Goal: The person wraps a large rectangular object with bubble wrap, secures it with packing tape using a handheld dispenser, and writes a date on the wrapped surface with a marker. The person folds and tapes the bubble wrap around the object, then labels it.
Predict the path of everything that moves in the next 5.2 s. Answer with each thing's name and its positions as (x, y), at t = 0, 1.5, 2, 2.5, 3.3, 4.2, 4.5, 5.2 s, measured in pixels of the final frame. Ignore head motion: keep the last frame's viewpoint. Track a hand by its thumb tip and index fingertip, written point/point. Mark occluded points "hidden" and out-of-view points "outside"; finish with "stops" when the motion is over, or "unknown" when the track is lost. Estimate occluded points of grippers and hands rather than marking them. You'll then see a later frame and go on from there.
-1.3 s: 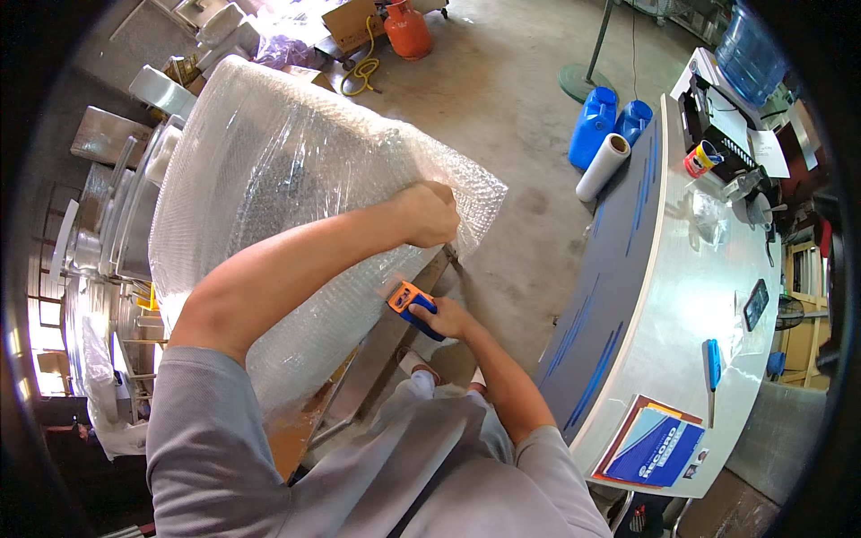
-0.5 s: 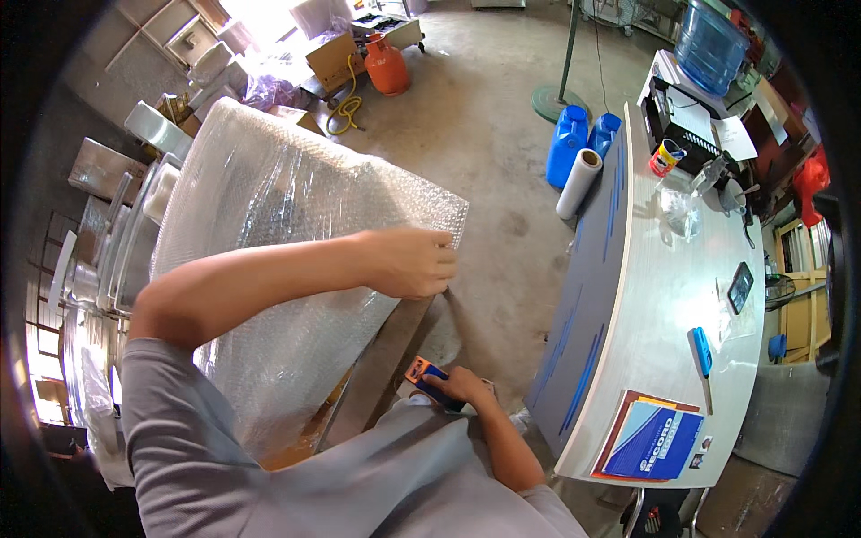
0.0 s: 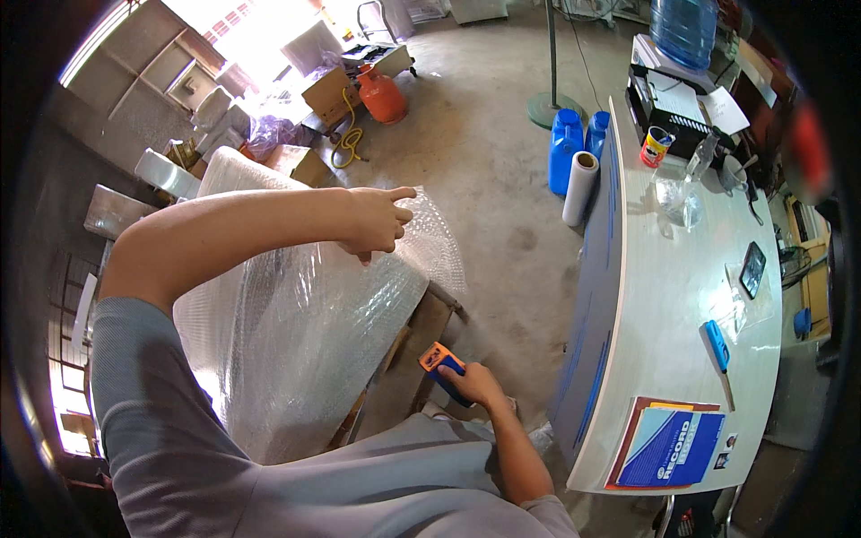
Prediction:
orange and blue tape dispenser: (445, 370) (405, 309) (419, 313) (424, 312) (451, 344) (507, 397) (510, 409) (584, 383)
bubble wrap covering a large rectangular object: (299, 296) (288, 285) (283, 282) (286, 287) (288, 292) (289, 304) stops
left hand: (367, 259)/(371, 248) (391, 257)/(389, 254) (385, 318)/(397, 281) (384, 309)/(396, 276) (386, 312)/(395, 282) (339, 449)/(344, 425) (302, 439)/(268, 412) (427, 366)/(398, 307)
right hand: (440, 368)/(459, 380) (399, 304)/(416, 317) (407, 301)/(422, 316) (418, 305)/(436, 322) (441, 342)/(463, 333) (509, 386)/(525, 399) (511, 397)/(527, 405) (573, 391)/(602, 375)

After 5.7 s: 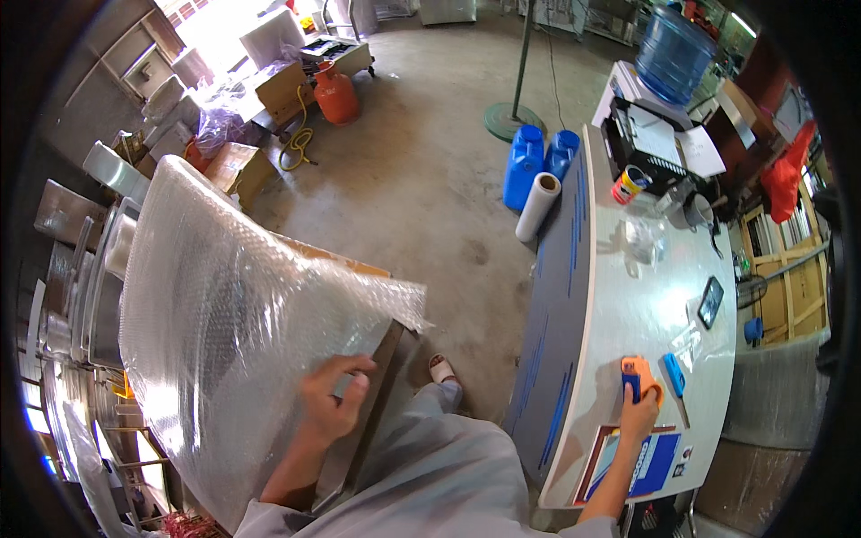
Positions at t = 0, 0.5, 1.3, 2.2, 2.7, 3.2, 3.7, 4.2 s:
left hand: (366, 383)/(363, 359) (447, 346)/(429, 327) (419, 338)/(392, 354) (407, 302)/(402, 308) (404, 307)/(395, 321) (402, 278)/(385, 305) (377, 269)/(360, 283) (399, 301)/(367, 312)
right hand: (632, 385)/(646, 392) (412, 321)/(405, 283) (408, 268)/(394, 269) (350, 250)/(339, 257) (390, 313)/(431, 351) (394, 292)/(401, 318) (419, 307)/(406, 321) (385, 279)/(373, 268)

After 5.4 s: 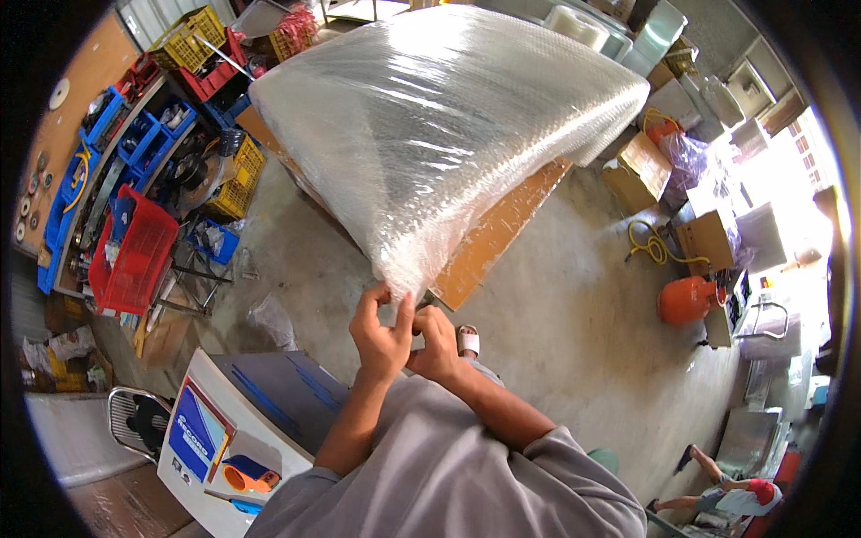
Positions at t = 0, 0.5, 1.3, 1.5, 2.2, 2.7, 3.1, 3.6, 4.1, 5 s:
bubble wrap covering a large rectangular object: (437, 128) (444, 125) (418, 136) (418, 135) (388, 150) (385, 166) (378, 179) (370, 171) (384, 172) (382, 174)
left hand: (407, 295)/(391, 288) (390, 314)/(383, 292) (426, 329)/(410, 311) (419, 339)/(408, 331) (432, 305)/(406, 288) (428, 284)/(409, 270) (433, 285)/(396, 291) (431, 282)/(410, 275) (438, 281)/(426, 264) (447, 285)/(436, 282)
right hand: (395, 337)/(413, 327) (417, 301)/(430, 280) (431, 327)/(436, 314) (441, 324)/(444, 316) (481, 286)/(468, 276) (432, 267)/(407, 270) (417, 269)/(404, 274) (418, 265)/(408, 270) (448, 285)/(414, 294) (447, 276)/(434, 275)

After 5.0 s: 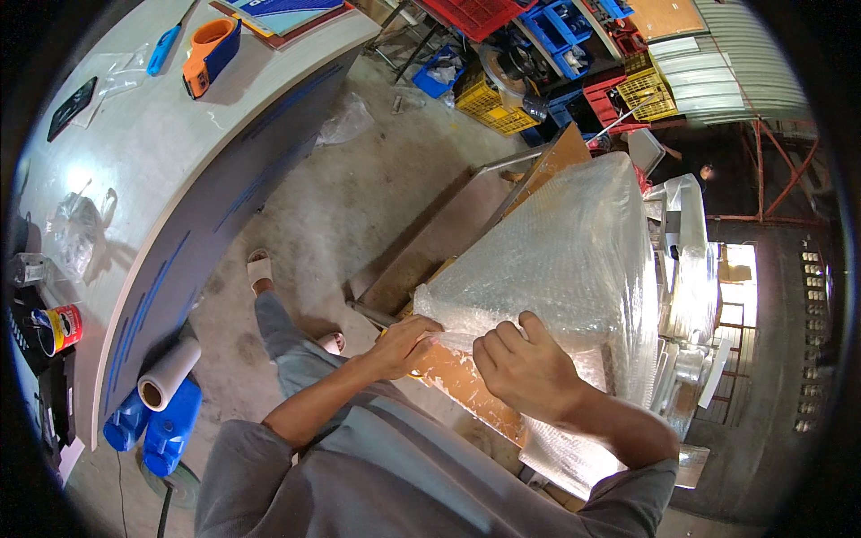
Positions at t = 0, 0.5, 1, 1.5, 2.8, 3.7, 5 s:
orange and blue tape dispenser: (211, 54) (211, 54) (211, 54) (211, 54) (211, 54) (211, 54) (371, 288)
bubble wrap covering a large rectangular object: (558, 282) (559, 283) (555, 283) (558, 284) (552, 319) (556, 357) (563, 340)
left hand: (436, 346)/(437, 333) (429, 345)/(438, 331) (431, 342)/(443, 328) (424, 337)/(437, 327) (420, 305)/(496, 251) (554, 295)/(545, 323) (442, 416)/(411, 412)
right hand: (496, 366)/(499, 351) (496, 367)/(495, 353) (495, 367)/(496, 354) (493, 369)/(495, 357) (415, 314)/(422, 328) (356, 337)/(337, 323) (377, 240)/(351, 261)

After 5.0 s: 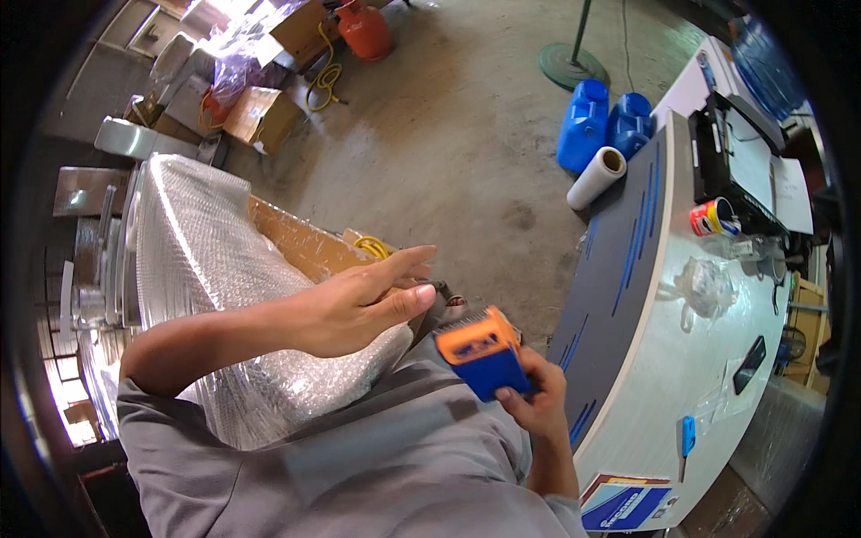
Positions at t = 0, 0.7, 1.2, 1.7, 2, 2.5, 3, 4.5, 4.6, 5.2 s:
orange and blue tape dispenser: (484, 355) (423, 282) (420, 306) (427, 380) (418, 388) (387, 393) (391, 433) (454, 291) (452, 305) (417, 372)
bubble wrap covering a large rectangular object: (249, 303) (249, 303) (249, 303) (249, 303) (249, 303) (249, 303) (259, 302) (265, 328) stops
left hand: (425, 291)/(429, 267) (391, 228)/(396, 243) (326, 230)/(313, 239) (286, 295)/(289, 267) (352, 374)/(338, 316) (352, 393)/(355, 380) (371, 384)/(375, 361) (398, 222)/(392, 234) (372, 229)/(365, 238) (317, 277)/(302, 252)
right hand: (492, 391)/(503, 368) (444, 323)/(452, 306) (434, 328)/(437, 326) (431, 371)/(420, 396) (427, 366)/(410, 390) (408, 374)/(384, 383) (390, 414)/(390, 418) (464, 308)/(462, 314) (460, 315)/(458, 325) (423, 360)/(416, 387)

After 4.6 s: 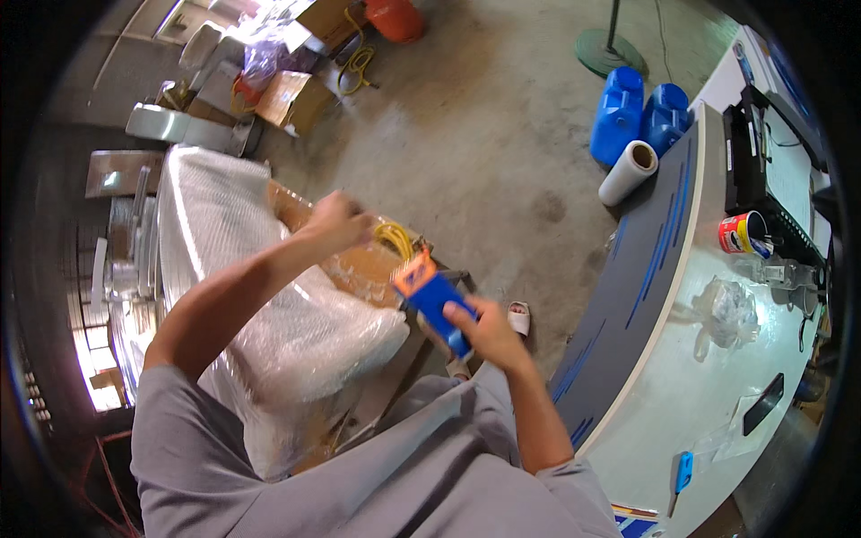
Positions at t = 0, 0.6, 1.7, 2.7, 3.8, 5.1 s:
orange and blue tape dispenser: (435, 301) (407, 362) (418, 382) (401, 303) (361, 394) (354, 446)
bubble wrap covering a large rectangular object: (269, 309) (269, 309) (253, 332) (256, 326) stops
left hand: (371, 219)/(365, 226) (324, 261)/(314, 237) (378, 360)/(393, 333) (346, 245)/(375, 250) (279, 341)/(283, 312) (313, 428)/(335, 412)
right hand: (447, 312)/(449, 320) (420, 349)/(413, 375) (414, 385)/(432, 387) (416, 350)/(440, 313) (372, 389)/(362, 411) (362, 462)/(373, 439)

